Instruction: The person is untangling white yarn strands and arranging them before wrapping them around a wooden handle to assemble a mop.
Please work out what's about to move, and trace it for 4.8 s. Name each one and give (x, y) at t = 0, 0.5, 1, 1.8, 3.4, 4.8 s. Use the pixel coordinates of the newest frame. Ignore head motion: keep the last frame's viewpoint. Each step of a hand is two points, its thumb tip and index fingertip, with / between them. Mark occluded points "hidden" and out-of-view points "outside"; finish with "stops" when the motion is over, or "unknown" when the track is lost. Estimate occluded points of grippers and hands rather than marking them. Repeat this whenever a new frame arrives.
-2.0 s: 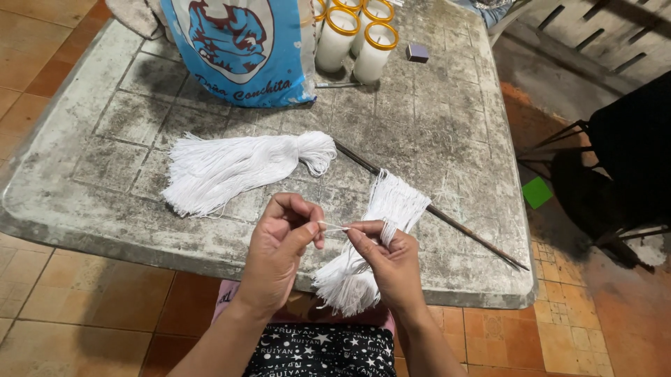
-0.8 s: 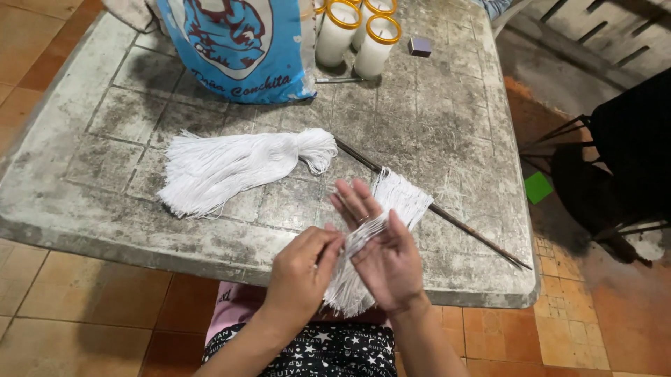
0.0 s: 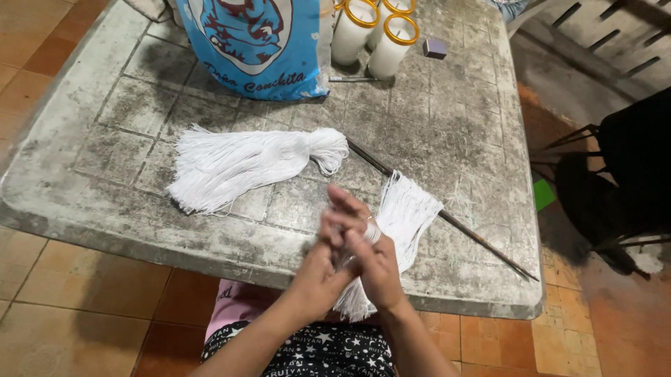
thin dark wooden stick: (443, 214) (443, 214) (456, 217) (348, 213) (436, 218) (436, 218)
flat bundle of looped white yarn: (396, 238) (396, 238) (398, 247) (379, 254) (385, 255) (385, 255)
small bunch of knotted white strands: (367, 235) (391, 244) (445, 280) (440, 284) hidden hidden
left hand: (356, 258)/(354, 243) (345, 230)/(336, 253) (411, 177)/(410, 176) (292, 203)/(281, 193) (359, 189)/(363, 185) (302, 163)/(310, 155)
right hand: (346, 229)/(324, 216) (444, 247)/(431, 257) (503, 289)/(493, 301) (498, 252)/(481, 247) unknown

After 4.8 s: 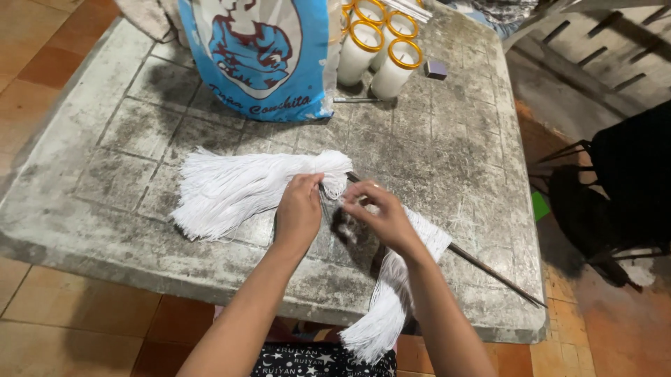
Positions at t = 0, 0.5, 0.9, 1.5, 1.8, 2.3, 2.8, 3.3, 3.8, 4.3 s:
loose white yarn strands: hidden (347, 278) (358, 234) (279, 251) (270, 252) (323, 265) (341, 265) (347, 244) (340, 260) (350, 280)
left hand: (315, 189)/(323, 181) (328, 196)/(346, 187) (288, 246)/(300, 227) (250, 245)/(252, 238) (249, 249)/(253, 244) (319, 259)/(318, 260) (342, 266)/(337, 246) (289, 253)/(286, 252) (334, 263)/(332, 263) (364, 268)/(365, 270)
right hand: (342, 210)/(345, 204) (349, 256)/(358, 242) (425, 216)/(432, 213) (292, 264)/(294, 246) (275, 252)/(284, 245) (321, 265)/(334, 260) (326, 267)/(338, 262) (405, 237)/(409, 236) (341, 265)/(343, 261) (364, 283)/(366, 276)

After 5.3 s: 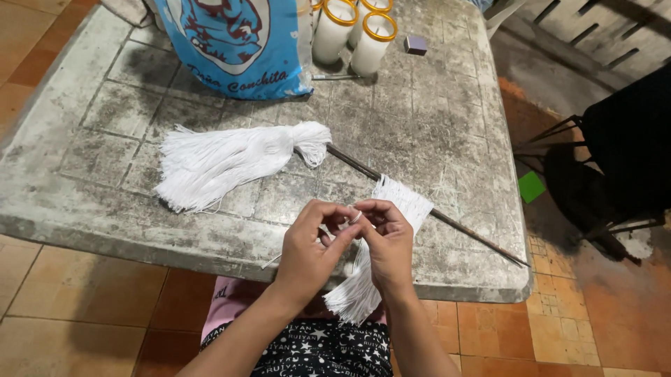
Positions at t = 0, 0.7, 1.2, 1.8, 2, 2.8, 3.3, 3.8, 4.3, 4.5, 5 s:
loose white yarn strands: (351, 220) (352, 225) (353, 221) (351, 221) (352, 220) (344, 223) (342, 223) (335, 231) (330, 230) (331, 231) (343, 238)
left hand: (360, 226)/(349, 219) (347, 216)/(342, 224) (349, 223)/(348, 222) (343, 219)/(338, 216) (352, 225)/(341, 217) (341, 229)/(346, 226) (341, 226)/(344, 226) (327, 217)/(322, 211) (319, 212)/(314, 201) (326, 217)/(321, 206) (328, 223)/(324, 214)
right hand: (353, 211)/(361, 205) (360, 223)/(371, 202) (355, 227)/(374, 211) (356, 222)/(372, 211) (351, 224)/(368, 213) (342, 228)/(361, 215) (341, 229)/(342, 212) (346, 230)/(337, 232) (340, 234)/(338, 234) (339, 230)/(340, 231) (353, 218)/(344, 229)

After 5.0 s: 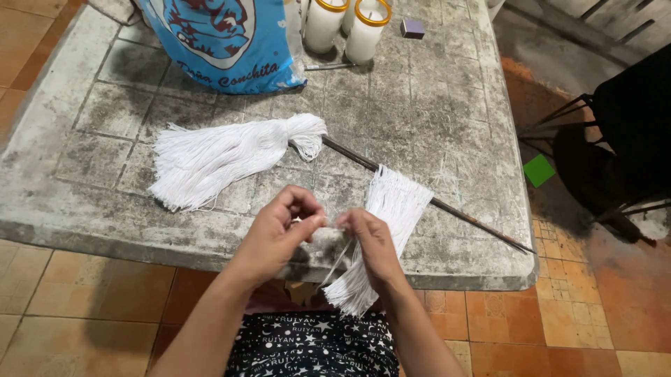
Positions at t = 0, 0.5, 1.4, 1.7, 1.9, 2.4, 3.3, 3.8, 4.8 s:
loose white yarn strands: (338, 232) (318, 219) (318, 250) (336, 209) (336, 193) (303, 214) (321, 219) (326, 218) (328, 222)
left hand: (321, 218)/(317, 208) (309, 213)/(310, 203) (277, 142)/(287, 138) (316, 190)/(340, 176) (285, 212)/(299, 188) (276, 218)/(289, 205) (310, 215)/(313, 215) (317, 227)/(316, 226) (312, 230)/(306, 226)
right hand: (348, 211)/(339, 223) (295, 231)/(306, 250) (348, 299)/(350, 305) (328, 204)/(347, 202) (377, 181)/(383, 180) (289, 236)/(298, 223) (306, 229)/(305, 226) (313, 218)/(309, 211) (312, 218)/(309, 219)

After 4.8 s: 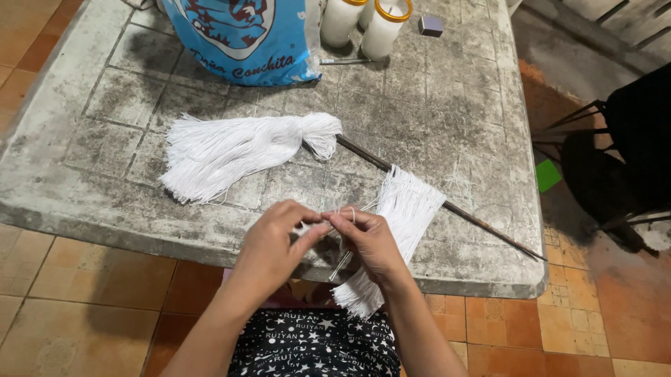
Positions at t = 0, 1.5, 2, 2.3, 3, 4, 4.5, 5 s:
loose white yarn strands: (341, 221) (339, 215) (320, 204) (331, 234) (370, 217) (364, 221) (357, 222) (346, 225)
left hand: (324, 228)/(318, 224) (322, 218)/(325, 215) (305, 221)/(306, 220) (327, 231)/(332, 231) (378, 240)/(365, 231) (359, 222)/(363, 213) (345, 220)/(347, 222) (324, 206)/(329, 213)
right hand: (325, 216)/(321, 217) (333, 218)/(334, 202) (319, 205)/(319, 194) (323, 235)/(318, 230) (371, 209)/(378, 206) (375, 211)/(365, 219) (369, 214)/(362, 221) (361, 223)/(360, 229)

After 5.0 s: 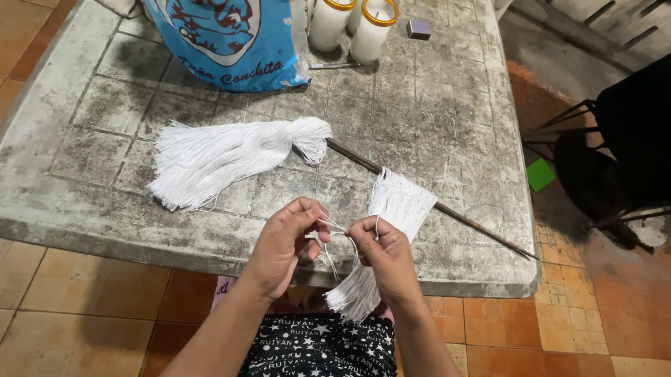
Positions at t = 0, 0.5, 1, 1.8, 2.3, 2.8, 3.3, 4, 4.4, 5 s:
loose white yarn strands: (338, 229) (336, 232) (347, 217) (338, 222) (341, 223) (341, 225) (348, 223) (373, 222) (337, 218) (334, 210)
left hand: (315, 211)/(320, 218) (340, 226)/(334, 229) (345, 225)/(339, 213) (323, 216)/(328, 221) (331, 215)/(334, 213) (334, 220)/(334, 211) (342, 230)/(344, 243) (239, 227)/(240, 246) (297, 155)/(299, 150) (283, 152)/(294, 136)
right hand: (353, 228)/(353, 233) (350, 222)/(336, 210) (355, 208)/(352, 217) (351, 215)/(354, 216) (344, 232)/(345, 226) (357, 216)/(348, 218) (378, 200)/(365, 221) (443, 178)/(441, 175) (323, 162)/(324, 153) (313, 163)/(319, 159)

